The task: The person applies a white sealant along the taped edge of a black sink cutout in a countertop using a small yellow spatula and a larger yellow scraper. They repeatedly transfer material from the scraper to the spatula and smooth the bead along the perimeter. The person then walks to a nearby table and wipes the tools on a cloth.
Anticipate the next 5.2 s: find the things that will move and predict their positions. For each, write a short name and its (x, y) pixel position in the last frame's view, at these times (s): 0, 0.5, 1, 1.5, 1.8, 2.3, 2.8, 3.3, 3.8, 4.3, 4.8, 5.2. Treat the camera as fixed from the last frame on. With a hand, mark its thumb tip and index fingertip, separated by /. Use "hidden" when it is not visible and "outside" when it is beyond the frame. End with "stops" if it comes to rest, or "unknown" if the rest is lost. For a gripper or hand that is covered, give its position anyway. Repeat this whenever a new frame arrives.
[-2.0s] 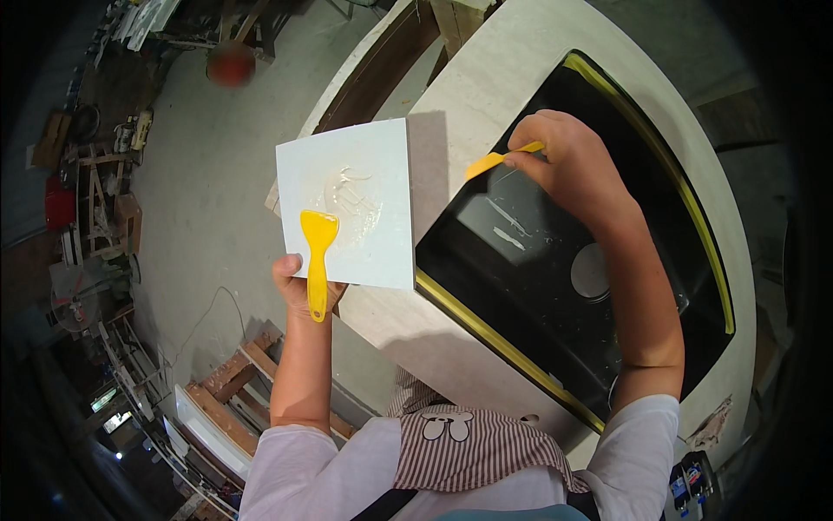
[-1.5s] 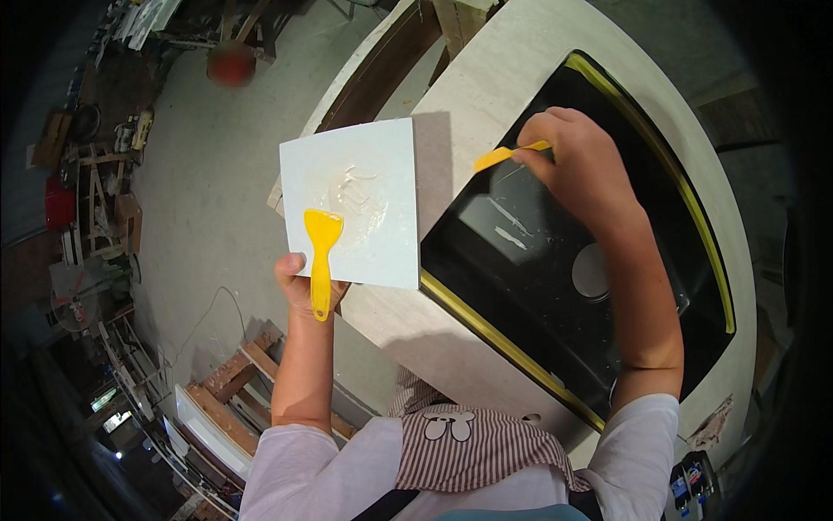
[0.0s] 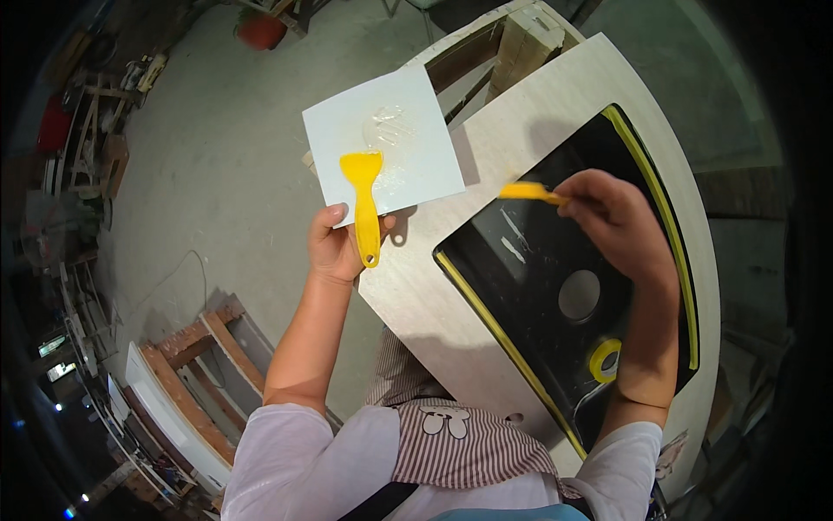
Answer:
white square mixing board: (383, 145) (386, 147) (388, 149) (390, 149) (412, 164) (421, 169) (393, 148) (398, 151) stops
wide yellow scraper: (364, 198) (360, 202) (361, 203) (363, 204) (389, 212) (400, 217) (378, 198) stops
small narrow yellow spatula: (541, 194) (518, 201) (519, 201) (548, 184) (514, 177) (467, 160) (496, 267) (452, 280) (451, 283) (452, 277) (483, 282) (468, 294)
left hand: (335, 209)/(367, 170) (330, 210)/(362, 167) (332, 210)/(363, 167) (334, 211)/(366, 165) (360, 216)/(391, 180) (371, 222)/(396, 187) (350, 206)/(382, 170) stops
right hand: (569, 205)/(563, 193) (536, 208)/(543, 204) (536, 207)/(544, 203) (566, 193)/(570, 182) (546, 200)/(543, 177) (498, 170)/(490, 155) (522, 291)/(508, 268) (465, 317)/(462, 280) (469, 318)/(462, 285) (466, 315)/(463, 279) (509, 305)/(496, 282) (492, 312)/(480, 293)

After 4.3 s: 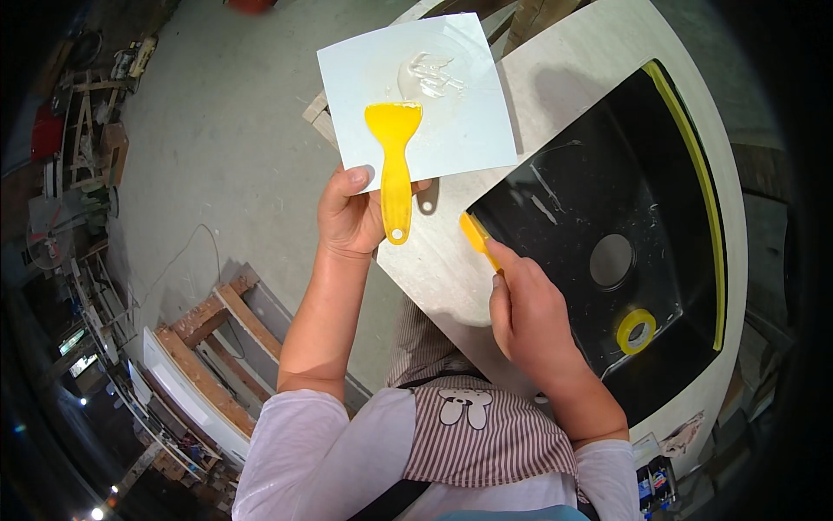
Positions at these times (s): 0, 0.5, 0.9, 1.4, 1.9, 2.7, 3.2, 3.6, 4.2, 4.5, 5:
white square mixing board: (416, 100) (416, 99) (418, 100) (417, 99) (416, 100) (451, 209) (414, 238) (289, 261) (299, 279) stops
wide yellow scraper: (394, 162) (392, 160) (392, 159) (391, 161) (386, 161) (428, 275) (397, 309) (275, 337) (280, 358) stops
small narrow yellow spatula: (483, 245) (519, 251) (501, 263) (499, 262) (556, 244) (542, 250) (551, 309) (591, 347) (554, 339) stops
left hand: (361, 170)/(397, 123) (359, 170)/(394, 123) (357, 170)/(393, 122) (357, 170)/(392, 123) (359, 171)/(389, 119) (392, 294)/(412, 242) (364, 332)/(375, 269) (252, 359)/(253, 283) (258, 378)/(265, 303) stops
right hand: (499, 288)/(497, 247) (548, 279)/(535, 252) (527, 284)/(514, 263) (525, 282)/(513, 260) (576, 274)/(567, 241) (580, 285)/(566, 259) (594, 322)/(576, 301) (608, 359)/(601, 341) (567, 351)/(562, 336) stops

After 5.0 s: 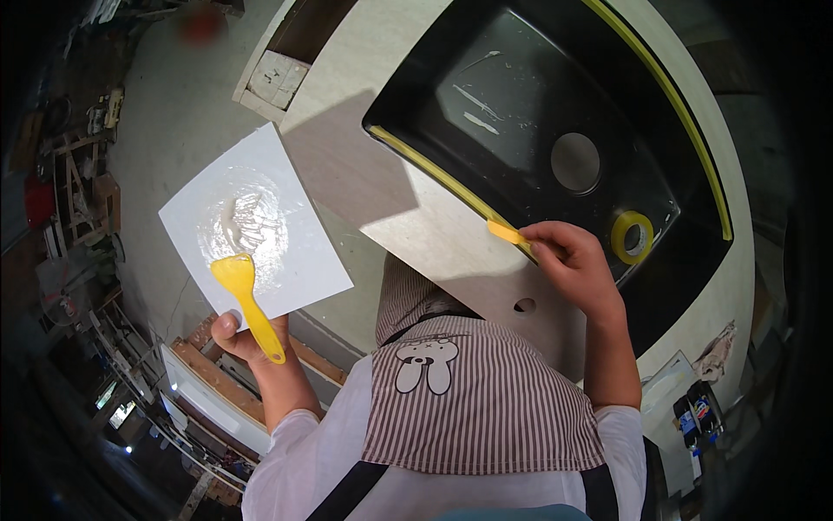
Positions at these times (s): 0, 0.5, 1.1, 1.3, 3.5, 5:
white square mixing board: (254, 227) (271, 232) (450, 257) (475, 274) (413, 305) (433, 308)
wide yellow scraper: (246, 301) (265, 305) (417, 313) (443, 330) (387, 374) (403, 373)
small narrow yellow spatula: (519, 240) (550, 253) (522, 298) (540, 313) (599, 326) (608, 343)
left hand: (223, 317)/(231, 256) (240, 323)/(246, 259) (378, 325)/(400, 287) (407, 342)/(426, 301) (362, 386)/(379, 304) (376, 383)/(401, 314)
right hand: (539, 247)/(528, 233) (570, 267)/(559, 246) (543, 327)/(538, 304) (562, 339)/(559, 324) (609, 337)/(601, 325) (618, 353)/(612, 340)

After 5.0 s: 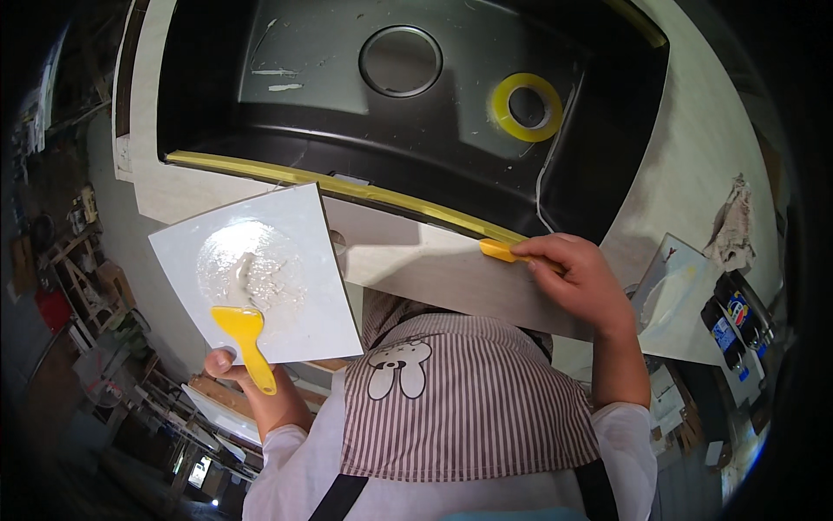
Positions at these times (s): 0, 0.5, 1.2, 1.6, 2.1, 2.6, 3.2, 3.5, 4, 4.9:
white square mixing board: (260, 276) (267, 279) (387, 267) (407, 275) (322, 283) (307, 278) (308, 276) (311, 274) (416, 258) (375, 270)
wide yellow scraper: (246, 343) (254, 344) (366, 327) (390, 335) (306, 349) (293, 346) (292, 345) (294, 343) (396, 321) (353, 331)
small narrow yellow spatula: (515, 254) (511, 252) (485, 287) (471, 292) (553, 263) (557, 263) (558, 263) (570, 270) (530, 286) (577, 272)
left hand: (218, 353)/(226, 290) (226, 356)/(228, 297) (330, 347)/(345, 307) (357, 357)/(375, 318) (274, 368)/(272, 297) (260, 366)/(257, 295) (258, 366)/(254, 295) (259, 363)/(256, 295) (357, 340)/(371, 296) (313, 354)/(322, 292)
right hand: (538, 265)/(523, 248) (531, 263)/(514, 248) (516, 307)/(503, 289) (501, 317)/(483, 299) (577, 268)/(565, 256) (577, 269)/(565, 259) (577, 270)/(565, 259) (588, 278)/(576, 267) (561, 308)/(548, 290) (600, 285)/(587, 268)

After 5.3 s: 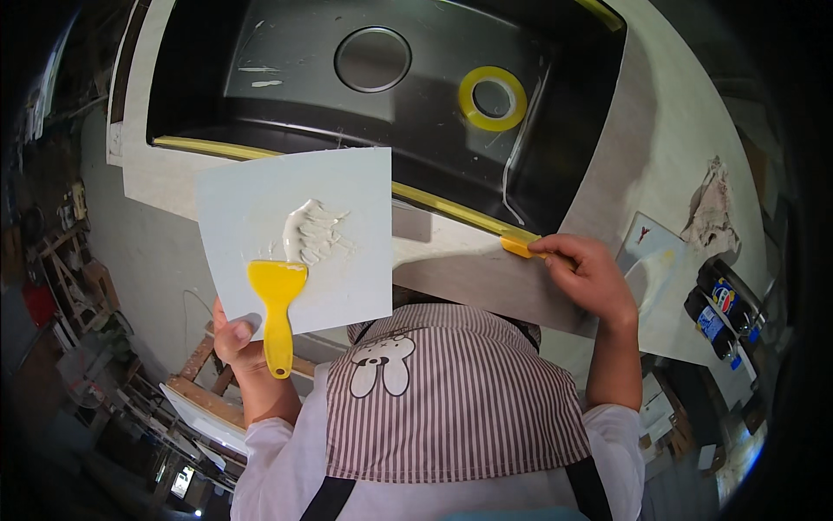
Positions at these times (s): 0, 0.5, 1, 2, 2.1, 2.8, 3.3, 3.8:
white square mixing board: (299, 242) (301, 249) (302, 251) (394, 233) (410, 230) (406, 195) (387, 162) (411, 103)
wide yellow scraper: (277, 309) (281, 314) (280, 317) (356, 296) (372, 292) (345, 245) (320, 199) (338, 114)
small narrow yellow spatula: (532, 251) (530, 249) (514, 243) (538, 267) (528, 266) (499, 241) (617, 320) (486, 301)
left hand: (240, 327)/(248, 260) (242, 332)/(252, 264) (242, 336)/(250, 266) (313, 312)/(334, 264) (327, 305)/(352, 261) (301, 243)/(343, 213) (270, 189)/(320, 161) (294, 88)/(341, 76)
right hand: (555, 262)/(541, 250) (554, 262)/(540, 250) (537, 254)/(522, 240) (568, 293)/(554, 268) (559, 294)/(545, 270) (532, 279)/(522, 246) (602, 330)/(603, 305) (493, 302)/(478, 303)

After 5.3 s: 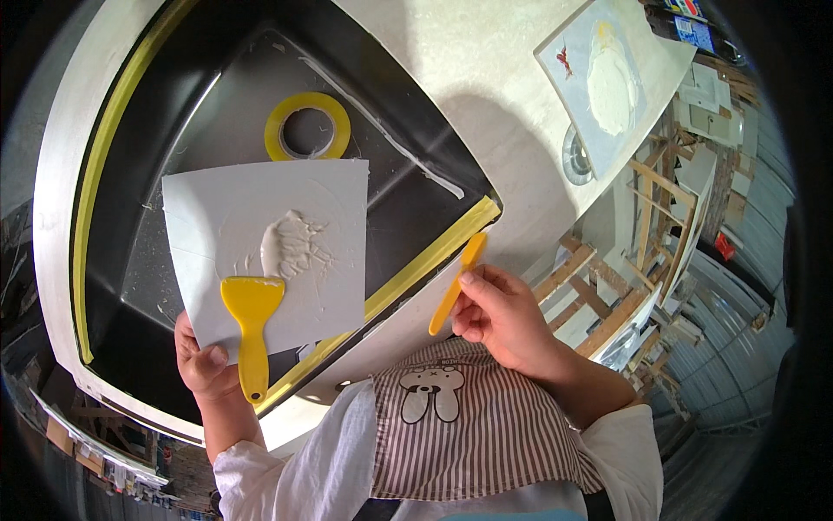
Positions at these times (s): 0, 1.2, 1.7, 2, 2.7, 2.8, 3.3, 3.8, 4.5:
white square mixing board: (269, 257) (351, 289) (347, 292) (317, 266) (304, 300) (304, 324) (372, 373) (445, 367) (455, 363)
wide yellow scraper: (252, 328) (330, 353) (326, 349) (295, 340) (291, 375) (297, 395) (402, 422) (479, 400) (488, 392)
small narrow yellow spatula: (459, 281) (442, 343) (465, 335) (518, 260) (561, 220) (560, 199) (515, 183) (501, 182) (483, 169)
left hand: (209, 357)/(215, 302) (294, 380)/(310, 339) (288, 380)/(303, 342) (256, 370)/(264, 322) (260, 410)/(258, 357) (270, 426)/(262, 376) (391, 459)/(354, 420) (476, 431)/(435, 399) (485, 422)/(444, 393)
right hand: (471, 270)/(459, 285) (453, 358)/(452, 352) (473, 336)/(471, 334) (520, 266)/(520, 265) (571, 224)/(565, 214) (578, 205)/(573, 192) (531, 165)/(532, 149) (511, 162)/(505, 153) (491, 147)/(481, 146)

